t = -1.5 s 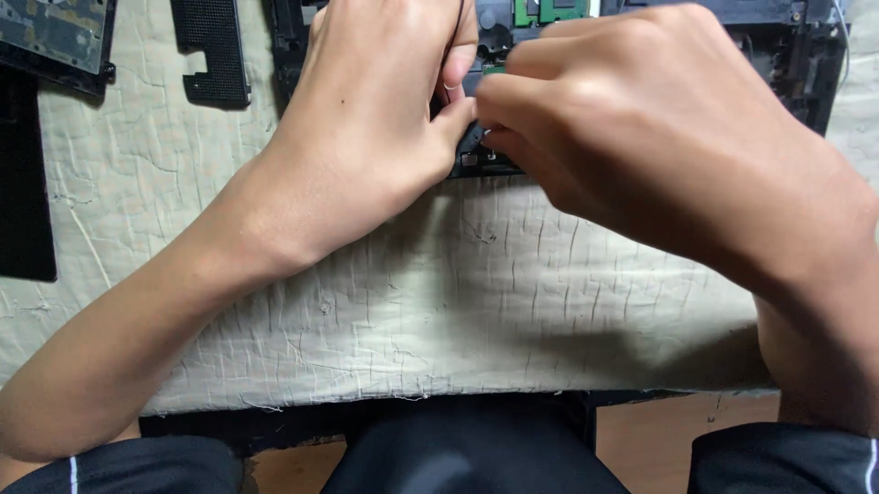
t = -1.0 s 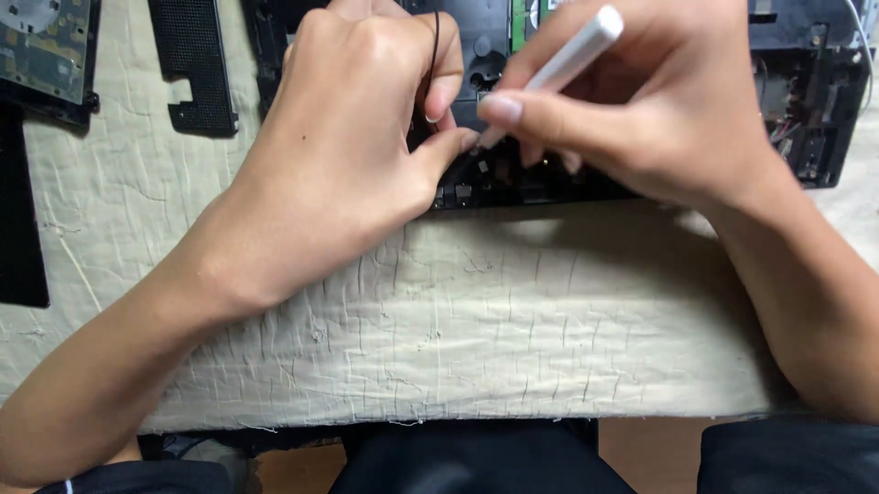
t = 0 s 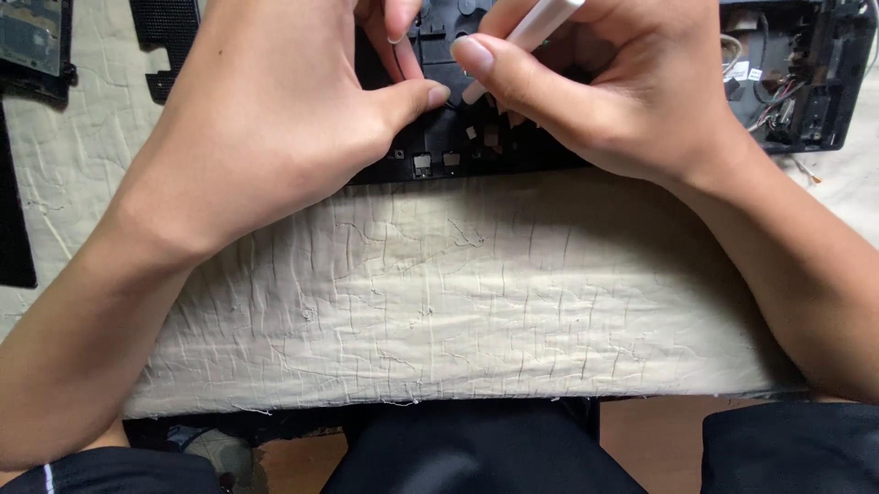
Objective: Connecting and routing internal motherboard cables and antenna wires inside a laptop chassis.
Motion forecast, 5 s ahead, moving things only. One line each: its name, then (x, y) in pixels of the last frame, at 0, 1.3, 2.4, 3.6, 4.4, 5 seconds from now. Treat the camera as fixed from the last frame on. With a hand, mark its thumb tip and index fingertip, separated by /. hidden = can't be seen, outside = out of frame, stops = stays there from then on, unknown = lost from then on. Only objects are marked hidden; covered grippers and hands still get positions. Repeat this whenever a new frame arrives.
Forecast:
white screwdriver: (529, 33) (468, 199) (475, 234) (518, 130) (512, 126) (507, 123)
thin black antenna wire: (398, 62) outside outside (429, 94) outside outside
left hand: (436, 89)/(407, 53) (399, 76)/(350, 14) (432, 65)/(391, 15) (421, 47)/(384, 26) (431, 19)/outside (428, 3)/outside
right hand: (471, 61)/(485, 67) (498, 168)/(444, 94) (485, 246)/(447, 110) (527, 138)/(454, 81) (501, 34)/(458, 59) (508, 78)/(439, 66)

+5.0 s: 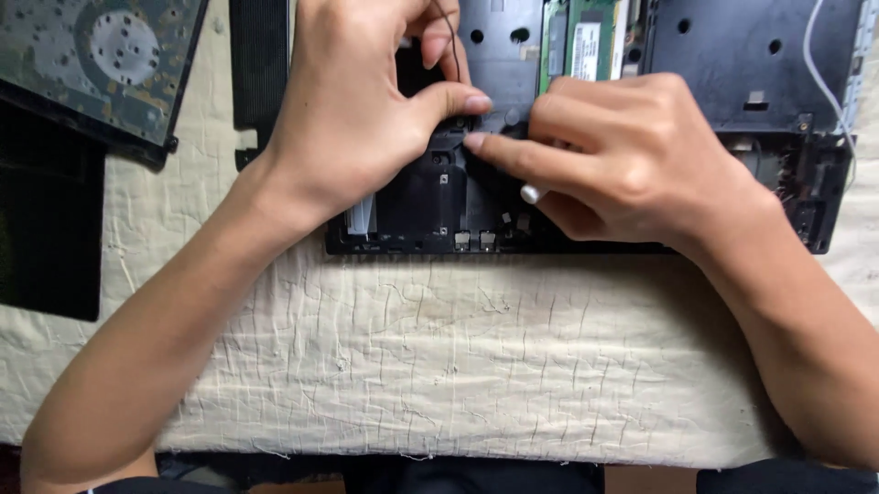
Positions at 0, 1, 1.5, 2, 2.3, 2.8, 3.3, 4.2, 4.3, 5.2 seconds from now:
white screwdriver: (534, 192) (541, 187) (540, 194) (529, 189) (537, 180) (560, 165) (538, 163) (503, 149) (502, 149) (505, 157)
thin black antenna wire: (452, 41) (474, 109) (478, 102) (457, 109) (461, 104) (455, 91) (441, 79) (436, 51) (437, 51) (445, 53)
left hand: (479, 97)/(460, 47) (500, 72)/(460, 61) (503, 72)/(476, 59) (447, 80)/(421, 71) (459, 70)/(417, 67) (423, 49)/(395, 51) (420, 27)/(393, 37) (435, 15)/(411, 11) (440, 15)/(414, 5) (457, 10)/(429, 13)
right hand: (536, 156)/(483, 144) (556, 169)/(489, 150) (527, 135)/(489, 131) (530, 123)/(495, 125) (538, 129)/(491, 120) (541, 130)/(498, 119) (554, 130)/(461, 106) (523, 126)/(445, 69) (518, 121)/(447, 62) (520, 127)/(452, 68)

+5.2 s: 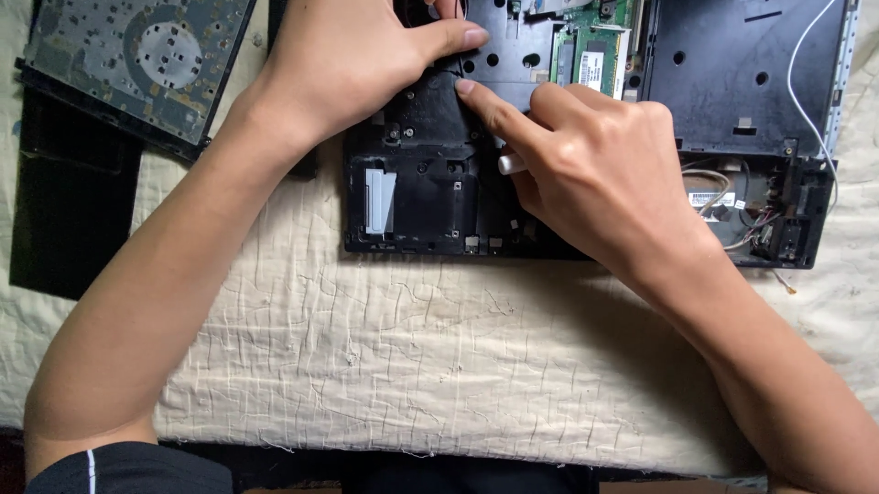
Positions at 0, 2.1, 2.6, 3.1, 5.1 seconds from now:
white screwdriver: (512, 163) (530, 32) (506, 42) (514, 43) (506, 30)
thin black antenna wire: (460, 66) (459, 92) (437, 88) (439, 89) (450, 57)
right hand: (527, 136)/(467, 79) (463, 130)/(508, 85) (472, 138)/(502, 92) (476, 135)/(515, 100) (453, 77)/(490, 65)

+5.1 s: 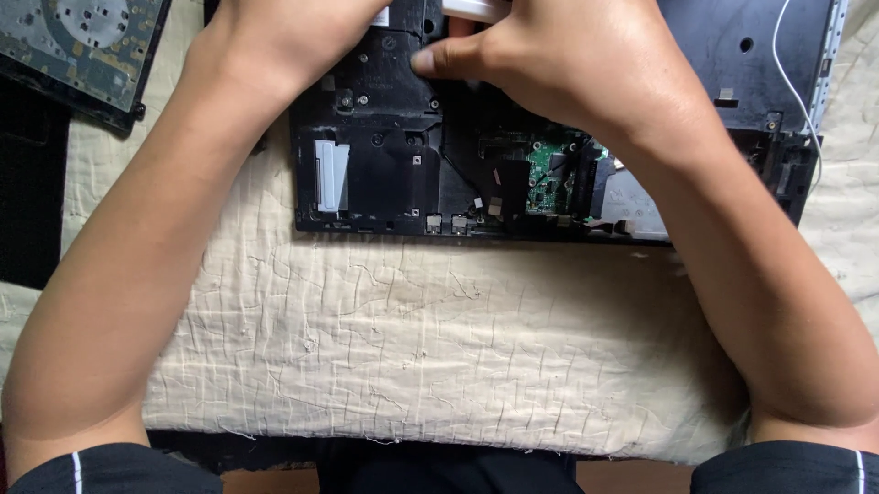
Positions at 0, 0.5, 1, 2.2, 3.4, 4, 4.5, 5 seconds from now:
white screwdriver: (477, 8) (495, 5) (472, 13) (487, 25) hidden (456, 32) (473, 1) (454, 8)
thin black antenna wire: (418, 38) (414, 29) (390, 48) (399, 60) hidden (444, 154) (406, 53) (414, 65)
right hand: (421, 60)/(461, 47) (422, 47)/(460, 35) (418, 51)/(465, 58) (415, 89)/(470, 76) unknown

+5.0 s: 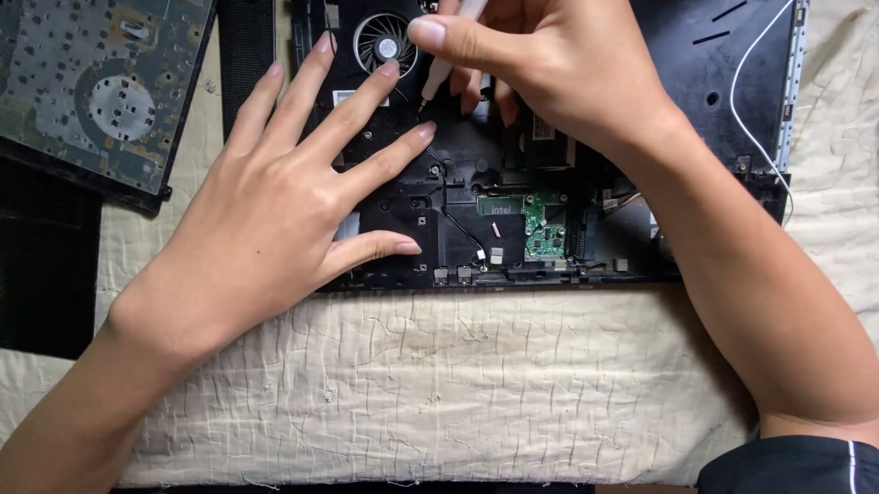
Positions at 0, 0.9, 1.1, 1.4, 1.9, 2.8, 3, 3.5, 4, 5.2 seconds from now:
white screwdriver: (448, 58) (444, 66) (445, 68) (445, 75) (446, 59) (645, 49) (693, 46) hidden hidden (439, 159)
thin black antenna wire: (413, 107) (420, 118) (421, 117) (424, 117) (409, 116) (417, 117) (420, 119) (421, 120) (407, 108) (347, 108)
left hand: (418, 248)/(421, 131) (421, 242)/(424, 129) (418, 239)/(425, 129) (422, 236)/(424, 128) (396, 142)/(389, 122) (394, 106)/(379, 121) (399, 114)/(386, 123) (395, 110)/(381, 120) (372, 94)/(363, 104) (306, 104)/(293, 98)
right hand: (425, 31)/(436, 44) (435, 28)/(439, 61) (433, 30)/(442, 66) (430, 34)/(441, 65) (406, 67)/(431, 70) outside/(587, 57) (597, 22)/(579, 64) (560, 169)/(446, 134) (513, 180)/(428, 115) (460, 152)/(378, 79)

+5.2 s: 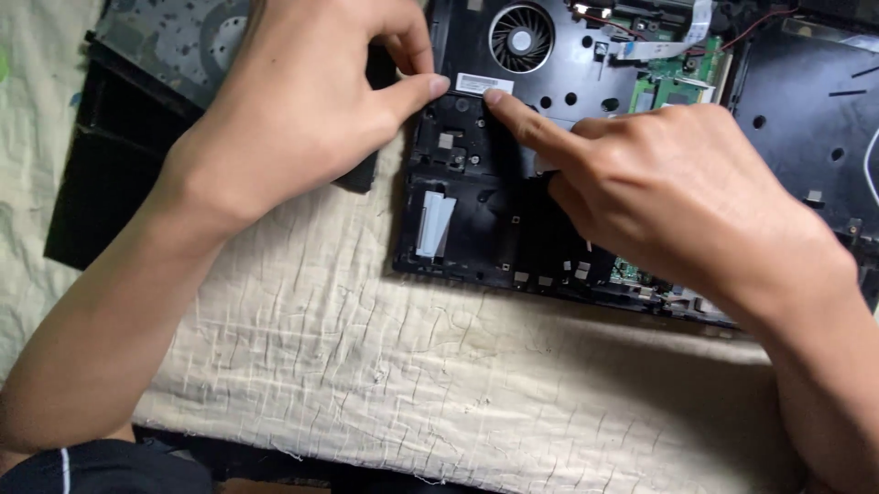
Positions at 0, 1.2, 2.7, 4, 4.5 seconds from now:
white screwdriver: (545, 163) (504, 147) (490, 164) (459, 174) (466, 164)
thin black antenna wire: (468, 95) (442, 70) (430, 90) (432, 73) (437, 64)
left hand: (432, 82)/(421, 74) (444, 42)/(448, 31) (401, 67)/(402, 62) (413, 36)/(412, 44) (437, 22)/(432, 26)
right hand: (568, 161)/(504, 71) (543, 137)/(469, 71) (519, 155)/(463, 80) (473, 159)/(449, 75) (496, 147)/(454, 64)

